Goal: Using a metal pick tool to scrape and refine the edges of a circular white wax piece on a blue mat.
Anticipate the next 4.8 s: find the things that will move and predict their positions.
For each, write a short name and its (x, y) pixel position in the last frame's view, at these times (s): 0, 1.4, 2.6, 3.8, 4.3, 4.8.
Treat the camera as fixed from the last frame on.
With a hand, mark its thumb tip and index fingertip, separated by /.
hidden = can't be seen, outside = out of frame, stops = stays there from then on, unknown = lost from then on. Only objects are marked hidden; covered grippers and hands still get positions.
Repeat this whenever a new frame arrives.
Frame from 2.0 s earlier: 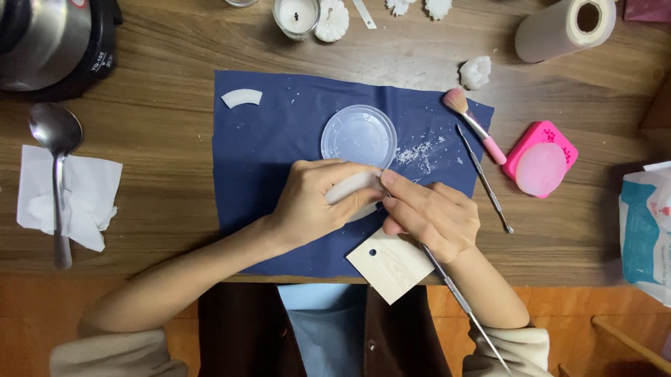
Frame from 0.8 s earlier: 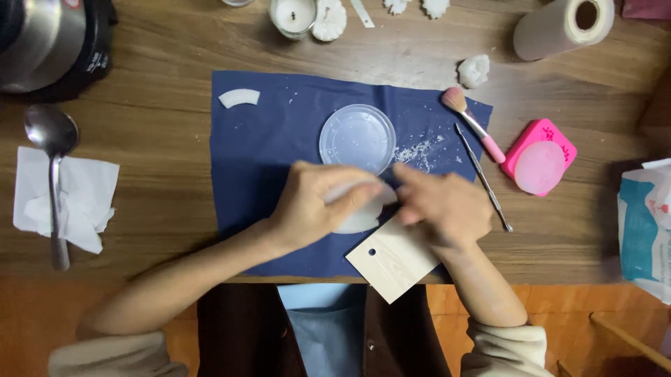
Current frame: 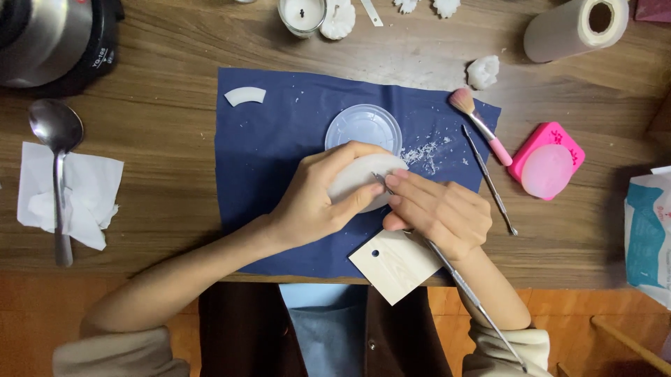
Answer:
white wax disc with a notch: (367, 180) (360, 186) (380, 187) (381, 201) stops
metal pick tool: (457, 278) (450, 285) (441, 267) (428, 259) (442, 270) (443, 266)
left hand: (378, 181)/(390, 156) (384, 187)/(373, 179) (384, 222)/(384, 230) (378, 233)/(383, 243) (381, 218)/(384, 218) (387, 215)/(390, 211)
right hand: (379, 214)/(389, 201) (381, 218)/(389, 204) (398, 228)/(408, 221) (427, 246)/(409, 192) (418, 236)/(392, 188) (419, 218)/(414, 197)

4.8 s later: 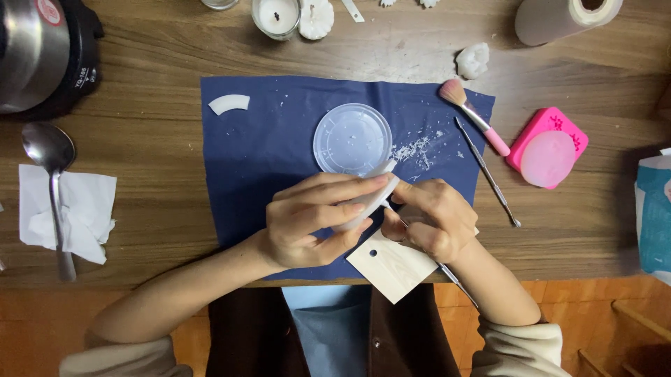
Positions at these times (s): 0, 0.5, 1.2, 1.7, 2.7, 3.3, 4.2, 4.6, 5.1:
white wax disc with a notch: (369, 200) (372, 197) (329, 167) (341, 173) (349, 178) (352, 181) stops
metal pick tool: (438, 263) (463, 238) (387, 183) (383, 176) (373, 182) (375, 184) hidden hidden (374, 182)
left hand: (372, 217)/(373, 212) (359, 217)/(362, 210) (333, 145)/(328, 129) (354, 170)/(355, 155) (358, 169)/(369, 160) (360, 170)/(360, 167) (354, 166)/(370, 171) (357, 166)/(371, 169) (352, 164)/(370, 165)
right hand: (413, 215)/(405, 194) (423, 192)/(441, 212) (429, 174)/(399, 163) (392, 185)/(375, 153) (376, 190)/(370, 164) (379, 189)/(368, 166) (377, 184)/(363, 167) stops

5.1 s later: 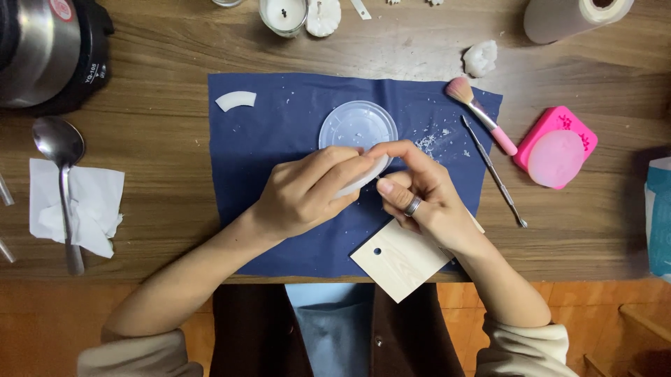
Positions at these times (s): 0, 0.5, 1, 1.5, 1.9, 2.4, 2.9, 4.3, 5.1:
white wax disc with a notch: (362, 177) (363, 179) (346, 172) (368, 176) stops
clear round plastic lid: (359, 135) (359, 135) (359, 135) (359, 135) (359, 135) (359, 135) (359, 135) (359, 135) (374, 149)
left hand: (357, 160)/(374, 161) (359, 160)/(375, 165) (352, 161)/(362, 159) (361, 163)/(370, 171) (366, 169)/(373, 170) (374, 170)/(373, 167) (370, 167)/(373, 167) stops
right hand: (385, 181)/(367, 161) (383, 180)/(368, 162) (388, 178)/(373, 131) (383, 184)/(369, 160) (380, 181)/(365, 163) (381, 180)/(365, 160) stops

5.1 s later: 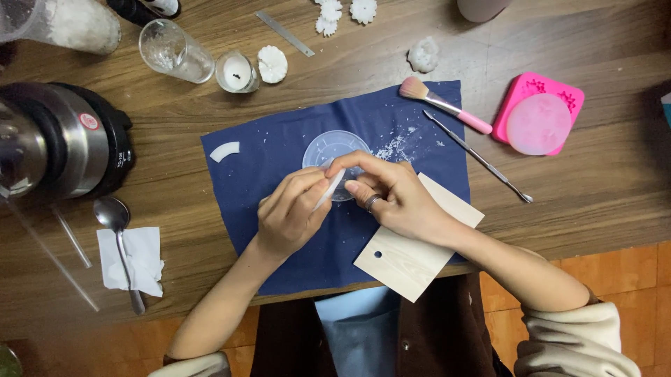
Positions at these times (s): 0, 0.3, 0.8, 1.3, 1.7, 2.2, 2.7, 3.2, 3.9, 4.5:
clear round plastic lid: (337, 163) (337, 164) (337, 164) (345, 176) (347, 186) stops
left hand: (332, 178)/(334, 177) (335, 185)/(332, 183) (333, 186)/(328, 183) (338, 188)/(333, 182) (334, 187)/(331, 183) (333, 200)/(326, 192) (338, 192)/(328, 188) (338, 183)/(335, 184) (346, 200)/(340, 194) (334, 189)/(330, 179)

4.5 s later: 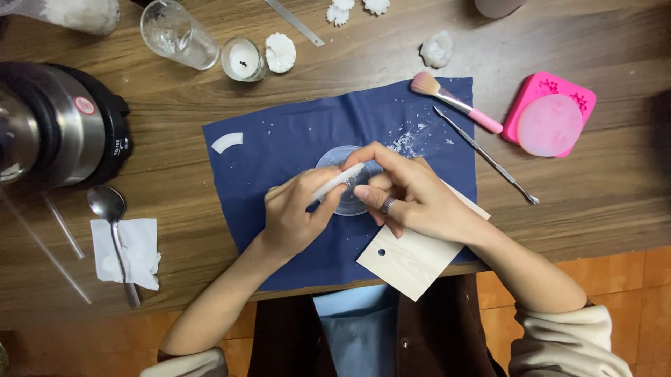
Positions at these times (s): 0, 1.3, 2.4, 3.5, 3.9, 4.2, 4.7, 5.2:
white wax disc with a notch: (337, 183) (340, 186) (329, 183) (337, 192) (337, 193) (338, 194) (323, 188) (338, 188)
left hand: (341, 184)/(338, 173) (340, 181)/(345, 173) (344, 183)/(333, 165) (348, 181)/(345, 175) (348, 180)/(345, 174) (346, 179)/(345, 173) (327, 178)/(315, 177) (348, 187)/(341, 180)
right hand: (361, 193)/(342, 172) (365, 182)/(344, 173) (364, 188)/(346, 157) (362, 189)/(341, 178) (363, 188)/(341, 180) (364, 183)/(339, 179) (364, 189)/(349, 151) (361, 192)/(344, 172)

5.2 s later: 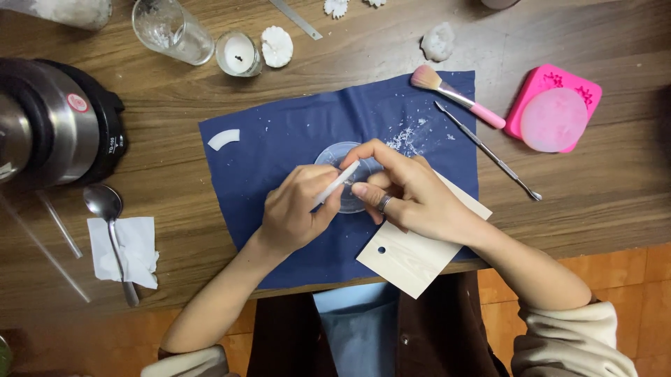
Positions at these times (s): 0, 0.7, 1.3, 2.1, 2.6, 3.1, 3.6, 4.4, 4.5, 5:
white wax disc with a notch: (334, 184) (334, 201) (321, 173) (329, 187) (333, 185) (320, 187) (298, 161) (316, 176) (318, 182) (322, 202)
metal pick tool: (349, 185) (401, 183) (446, 181) (438, 162) (435, 167) (450, 175) (370, 160) (355, 183) (350, 188) (356, 207)
left hand: (345, 183)/(338, 176) (338, 217)/(330, 212) (314, 159)/(313, 154) (307, 159)/(324, 165) (337, 184)/(337, 174) (322, 179)/(315, 150) (299, 158)/(298, 141) (318, 178)/(300, 131) (323, 185)/(307, 130) (330, 204)/(322, 154)
right hand: (358, 188)/(341, 168) (371, 155)/(353, 104) (395, 150)/(367, 138) (381, 152)/(378, 158) (379, 152)/(372, 156) (387, 145)/(367, 130) (370, 164)/(365, 160) (362, 182)/(347, 157) (358, 189)/(344, 142) (359, 207)/(343, 164)

